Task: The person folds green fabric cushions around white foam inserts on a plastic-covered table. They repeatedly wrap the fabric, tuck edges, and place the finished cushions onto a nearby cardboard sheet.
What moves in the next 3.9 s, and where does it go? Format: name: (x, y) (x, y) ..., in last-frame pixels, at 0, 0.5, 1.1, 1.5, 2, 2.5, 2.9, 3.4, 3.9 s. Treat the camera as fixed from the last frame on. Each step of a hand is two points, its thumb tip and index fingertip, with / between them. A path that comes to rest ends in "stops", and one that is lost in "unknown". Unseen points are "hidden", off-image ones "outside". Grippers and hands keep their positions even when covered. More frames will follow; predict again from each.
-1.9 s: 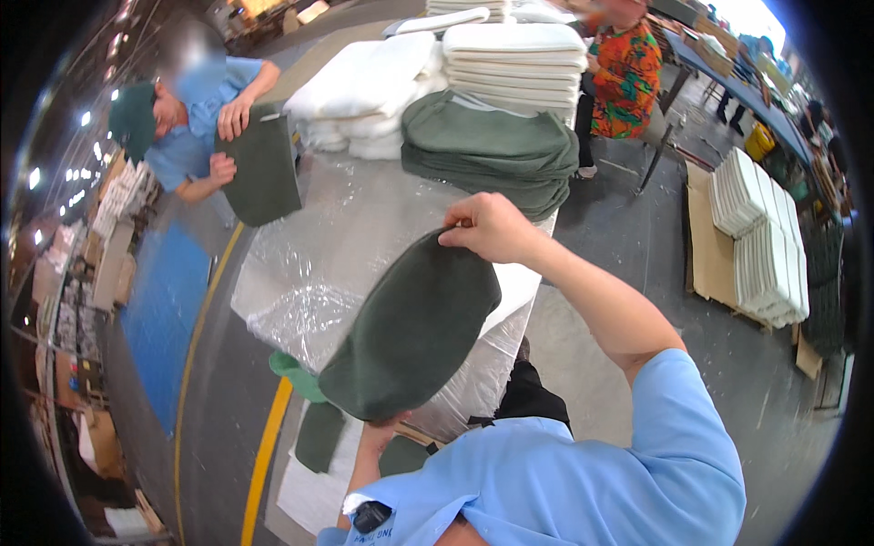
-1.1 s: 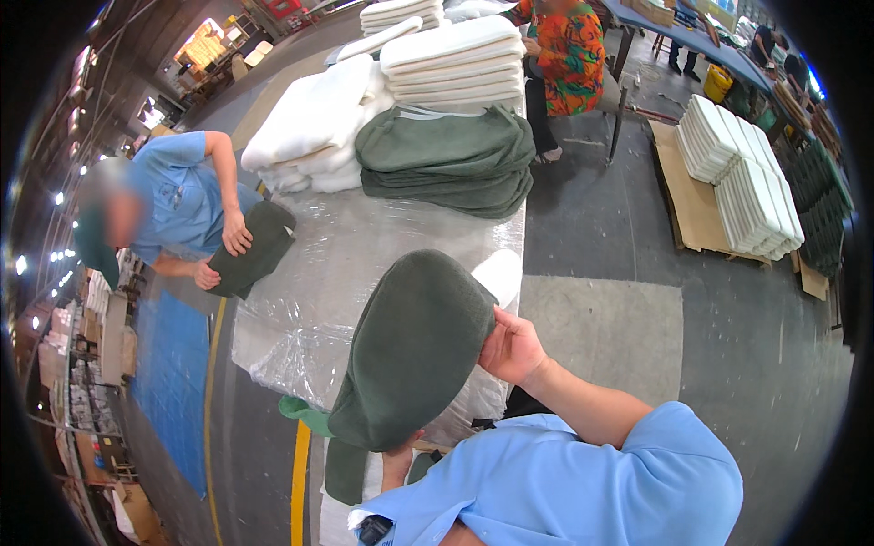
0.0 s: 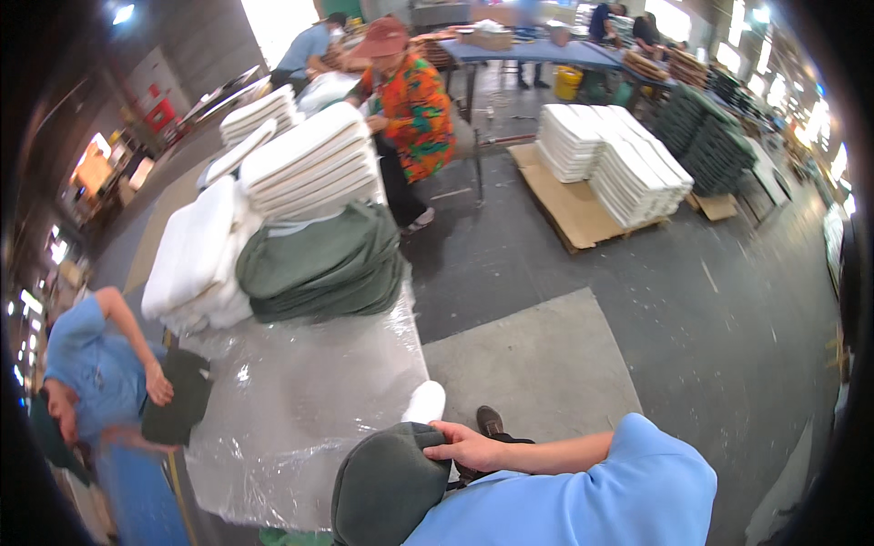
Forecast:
green fabric cushion with white foam insert: (389, 489) (390, 470) (417, 472) (402, 464) (410, 502) (407, 506) (390, 501) (388, 491) (392, 485)
left hand: (353, 533)/(334, 531) (358, 494)/(335, 463) (375, 477)/(404, 479) (398, 407)/(401, 404) (451, 468)/(442, 432) (445, 463)/(445, 461) (433, 449)/(435, 453) (433, 449)/(426, 459) (434, 447)/(416, 452)
right hand: (424, 451)/(411, 441) (414, 447)/(414, 440) (409, 448)/(421, 437) (447, 436)/(432, 433) (453, 451)/(457, 443) (455, 468)/(434, 448) (446, 448)/(439, 455) (438, 443)/(433, 451) (440, 448)/(438, 447)

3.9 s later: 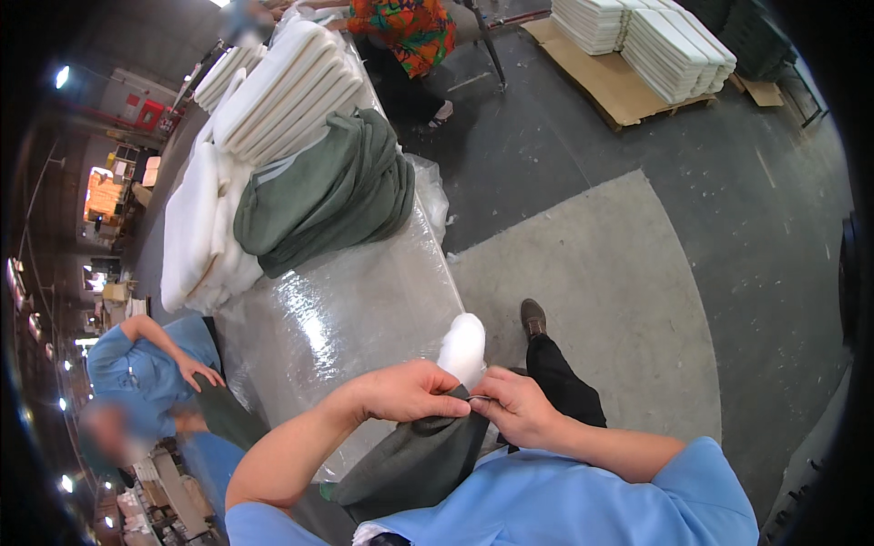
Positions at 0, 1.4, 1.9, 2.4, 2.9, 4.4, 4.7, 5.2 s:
green fabric cushion with white foam insert: (417, 457) (443, 401) (475, 406) (478, 420) (477, 420) (401, 399) (367, 359) (473, 423)
left hand: (463, 409)/(444, 414) (473, 314)/(466, 327) (491, 312)/(483, 325) (448, 405)/(448, 414) (428, 420)/(426, 415) (396, 414)/(376, 403) (329, 341)/(317, 326) (465, 405)/(453, 380)
right hand: (473, 406)/(471, 402) (477, 326)/(480, 336) (490, 331)/(482, 328) (504, 321)/(495, 323) (491, 287)/(487, 281) (387, 410)/(382, 406) (337, 368)/(327, 369) (494, 424)/(490, 423)

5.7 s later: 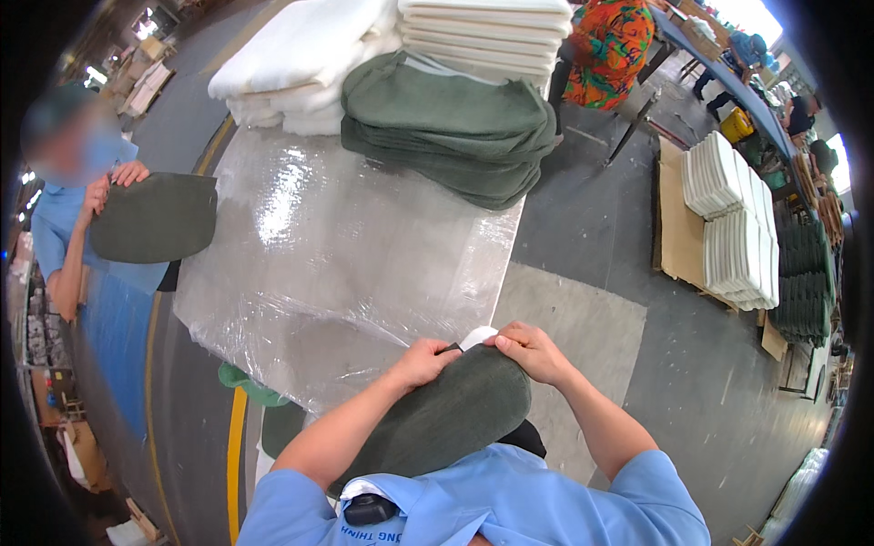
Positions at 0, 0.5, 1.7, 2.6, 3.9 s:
green fabric cushion with white foam insert: (437, 416) (442, 423) (447, 414) (447, 402) (433, 392)
left hand: (461, 354)/(459, 357) (466, 379)/(458, 377) (470, 360)/(457, 353) (461, 362)/(458, 358) (460, 337)/(455, 338)
right hand: (497, 338)/(487, 343) (507, 381)/(503, 380) (484, 343)/(478, 335) (521, 364)/(483, 354) (501, 350)/(477, 345)

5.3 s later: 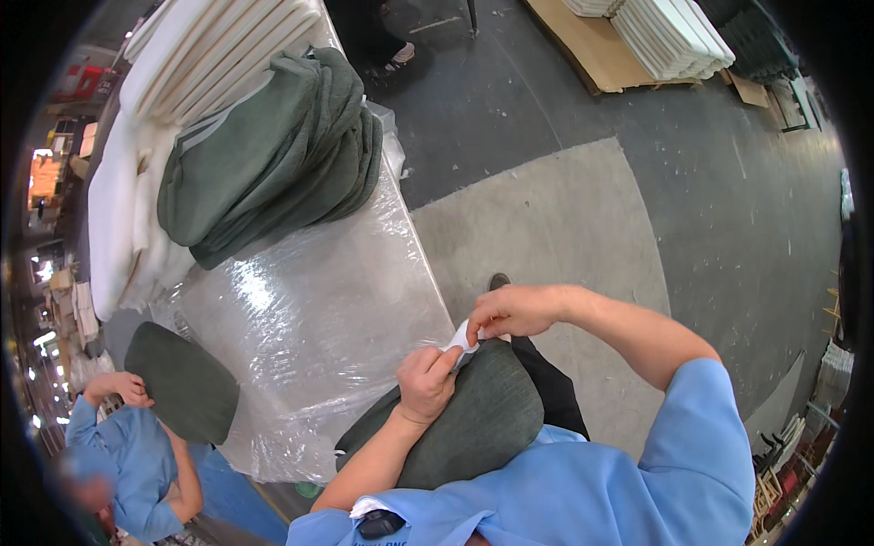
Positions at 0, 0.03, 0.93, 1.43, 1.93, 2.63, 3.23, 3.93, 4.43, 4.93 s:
green fabric cushion with white foam insert: (457, 420) (458, 420) (465, 428) (471, 416) (468, 415) (469, 418) (463, 419) (448, 424) (424, 389) (343, 437)
left hand: (452, 364)/(458, 349) (452, 365)/(459, 350) (479, 365)/(474, 357) (501, 325)/(486, 335) (499, 320)/(488, 323) (491, 327)/(474, 329) (480, 339)/(465, 337) (486, 312)/(492, 294) (390, 485)/(384, 466) (340, 484)/(297, 444)
right hand: (486, 337)/(473, 340) (486, 338)/(475, 341) (507, 346)/(506, 343) (512, 321)/(512, 328) (504, 323)/(503, 332) (493, 337)/(491, 341) (520, 325)/(511, 338) (498, 324)/(508, 330) (482, 317)/(489, 333) (467, 371)/(466, 338)

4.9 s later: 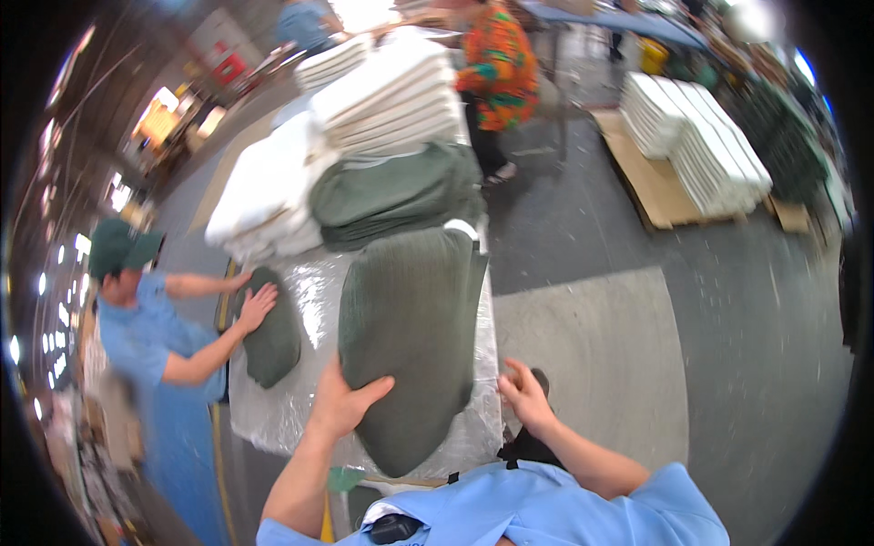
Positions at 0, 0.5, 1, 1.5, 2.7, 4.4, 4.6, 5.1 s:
green fabric cushion with white foam insert: (410, 344) (478, 418) (480, 420) (478, 421) (479, 426) (526, 446) (526, 443) (503, 438)
left hand: (386, 379)/(370, 343) (446, 448)/(442, 407) (538, 384)/(529, 383) (525, 395)/(517, 392) (535, 383)/(525, 385) (535, 379)/(529, 386) (534, 378)/(526, 386) (520, 377)/(513, 385)
right hand: (499, 380)/(504, 363) (512, 397)/(506, 399) (518, 398)/(505, 399) (524, 400)/(512, 404) (531, 396)/(517, 394) (528, 382)/(527, 391) (530, 379)/(529, 390) (518, 375)/(514, 392)

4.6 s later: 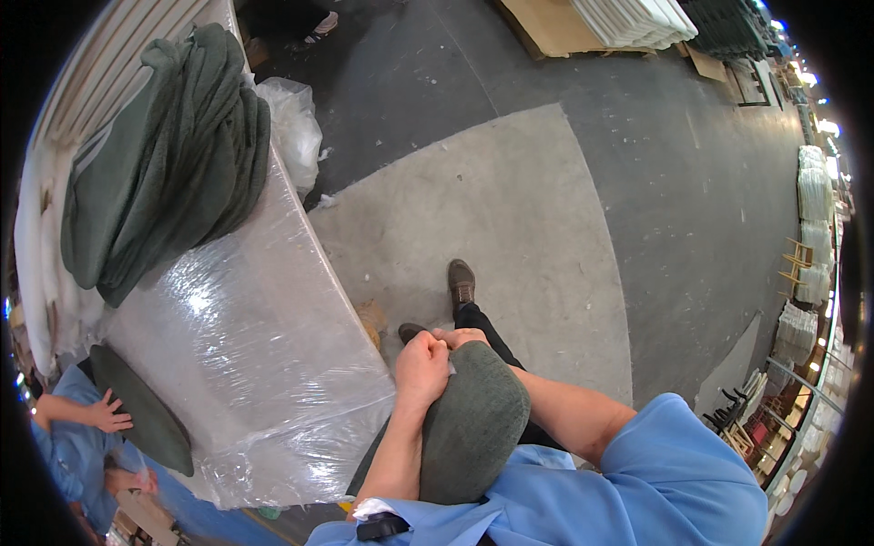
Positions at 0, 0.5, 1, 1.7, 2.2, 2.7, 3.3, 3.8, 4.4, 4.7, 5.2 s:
green fabric cushion with white foam insert: (464, 423) (434, 427) (444, 434) (377, 466) (385, 434) (372, 437) (364, 443) (380, 443) (377, 470) (383, 463) (378, 442)
left hand: (441, 340)/(435, 352) (422, 342)/(417, 356) (420, 342)/(414, 354) (341, 436)/(342, 422) (341, 434)/(331, 421) (329, 458)/(338, 451) (325, 458)/(334, 453) (332, 458)/(343, 456) (354, 506)/(355, 491) (387, 520)/(384, 497) (368, 503)/(368, 479)
right hand: (435, 330)/(440, 348) (416, 327)/(420, 350) (492, 332)/(458, 353) (362, 347)/(365, 369) (350, 373)/(359, 339) (297, 335)/(312, 331) (297, 358)/(314, 346) (311, 359)/(329, 340) (320, 335)/(308, 310) (371, 336)/(366, 312) (368, 316)/(365, 297)

